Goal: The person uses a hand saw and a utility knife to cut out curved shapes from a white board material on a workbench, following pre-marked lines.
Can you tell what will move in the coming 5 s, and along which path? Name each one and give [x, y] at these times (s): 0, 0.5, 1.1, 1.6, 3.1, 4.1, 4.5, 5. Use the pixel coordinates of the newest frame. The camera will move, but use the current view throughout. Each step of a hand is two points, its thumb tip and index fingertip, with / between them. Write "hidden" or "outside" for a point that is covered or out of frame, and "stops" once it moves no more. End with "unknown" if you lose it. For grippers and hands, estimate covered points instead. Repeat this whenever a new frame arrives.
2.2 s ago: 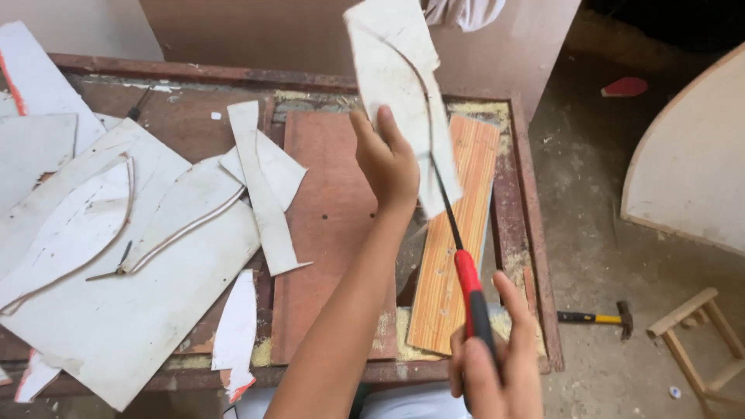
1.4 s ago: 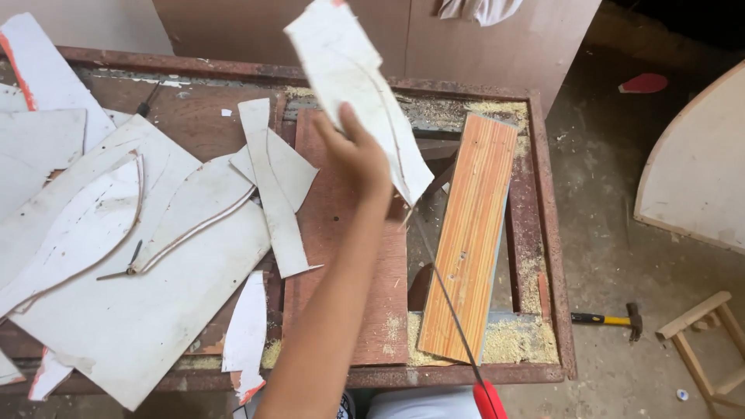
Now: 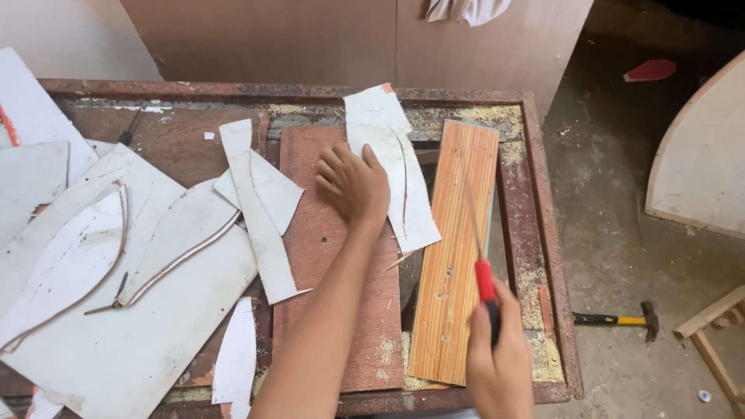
red and black handled hand saw: [483, 274] [461, 359] [460, 369] [454, 350] [427, 300] [439, 321] [417, 269] [415, 247]
left hand: [365, 147]/[350, 158] [401, 210]/[399, 166] stops
right hand: [479, 308]/[487, 282] outside/[470, 360] outside/[475, 364] [466, 414]/[463, 340] [428, 333]/[428, 293] [452, 369]/[439, 317] [422, 284]/[420, 262] [424, 257]/[422, 237]

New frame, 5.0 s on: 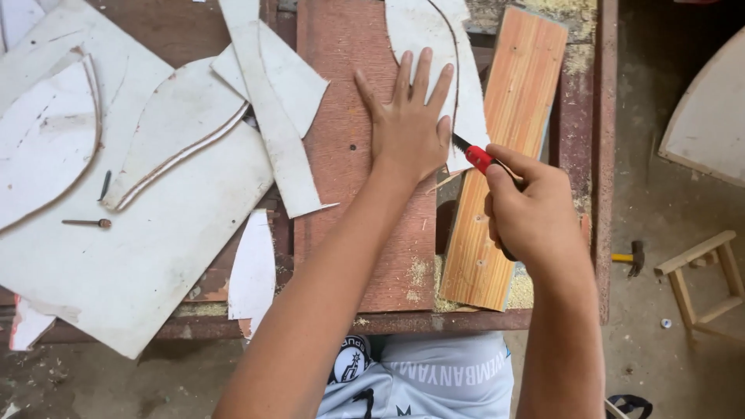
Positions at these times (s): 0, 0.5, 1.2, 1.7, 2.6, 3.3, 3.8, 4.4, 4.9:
red and black handled hand saw: [477, 157] [467, 142] [454, 158] [514, 217] [550, 313] [537, 299] [510, 253] [489, 176] [474, 184]
right hand: [494, 168]/[484, 147] [469, 154]/[469, 133] [437, 199]/[455, 156] [529, 285]/[539, 225] [581, 403]/[574, 334] [569, 374]/[549, 307] [531, 319]/[511, 249] [506, 196]/[496, 166] [492, 214]/[481, 179]

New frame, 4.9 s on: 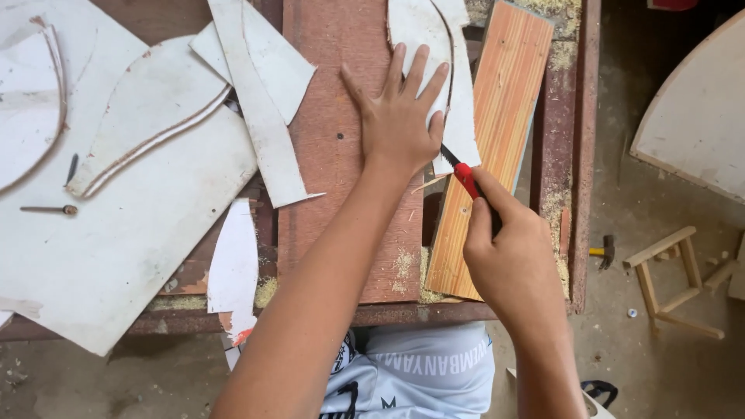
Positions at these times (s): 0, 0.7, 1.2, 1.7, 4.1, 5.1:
red and black handled hand saw: [463, 173] [449, 150] [488, 161] [499, 189] [720, 259] [724, 270]
white board piece with curved cut and orange corner: [434, 72] [433, 53] [490, 41] [482, 46] [424, 103] [418, 169]
left hand: [441, 110]/[447, 61] [442, 114]/[449, 68] [445, 132]/[432, 96] [480, 163]/[469, 160] [493, 217]/[446, 177] [478, 94]/[455, 107]
right hand: [481, 204]/[470, 169] [456, 169]/[449, 150] [497, 198]/[496, 168] [492, 243]/[505, 204] [743, 331]/[737, 288] [679, 342]/[675, 282]

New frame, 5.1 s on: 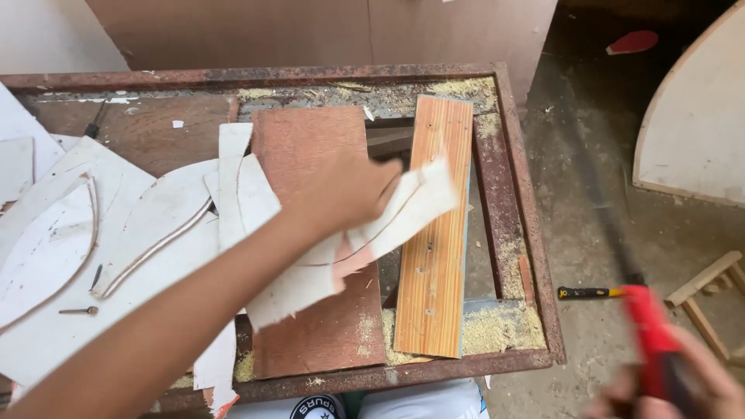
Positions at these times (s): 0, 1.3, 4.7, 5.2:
red and black handled hand saw: [639, 300] [450, 276] hidden [394, 255]
white board piece with curved cut and orange corner: [355, 242] [324, 249] [413, 197] [422, 198]
left hand: [391, 177]/[378, 189] [397, 244]/[402, 223] [320, 163]/[308, 165] [348, 214]/[343, 213]
right hand: [610, 380]/[608, 317] [471, 328]/[472, 292] unknown

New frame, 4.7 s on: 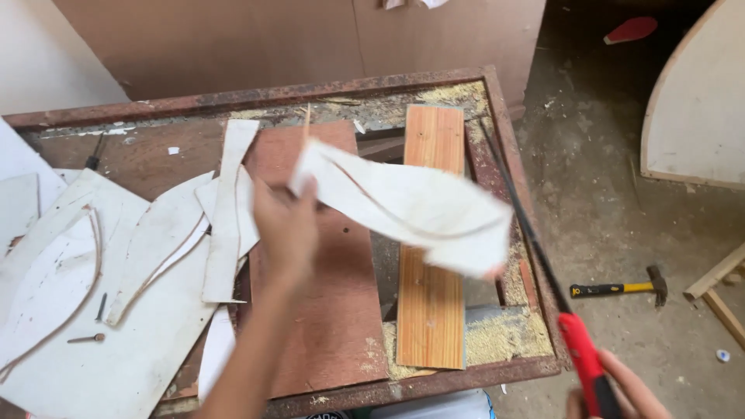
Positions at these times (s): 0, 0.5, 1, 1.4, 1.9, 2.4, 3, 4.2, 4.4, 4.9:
red and black handled hand saw: hidden [390, 269] [410, 273] [389, 266] [382, 265] [386, 257] [388, 262] [380, 259] [393, 249] [393, 318]
white board piece with curved cut and orange corner: [407, 209] [418, 209] [454, 212] [447, 215] stops
left hand: [313, 181]/[301, 183] [345, 228]/[340, 227] [378, 228]/[365, 210] [369, 217]/[368, 199] [369, 212]/[363, 190] [371, 209]/[358, 173] [370, 214]/[370, 205] stops

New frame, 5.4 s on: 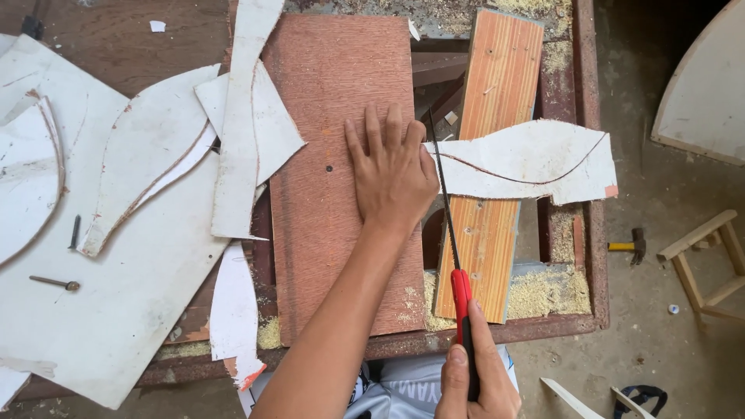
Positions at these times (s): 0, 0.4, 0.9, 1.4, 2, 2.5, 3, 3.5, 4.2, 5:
red and black handled hand saw: [460, 279] [455, 276] [469, 271] [484, 269] [465, 216] [437, 157] [487, 188] [464, 227] [466, 137] [455, 198]
white board piece with curved cut and orange corner: [520, 163] [520, 160] [520, 159] [523, 156] [520, 158] [523, 151] [523, 153] [521, 156] [529, 151] [519, 155]
right hand: [461, 346]/[475, 304] [459, 345]/[473, 303] [479, 341]/[488, 288] [491, 339]/[501, 277] [478, 268]/[469, 211] [444, 183]/[444, 149] [499, 236]/[501, 189] [476, 283]/[471, 223] [474, 175]/[465, 141] [466, 247]/[470, 198]

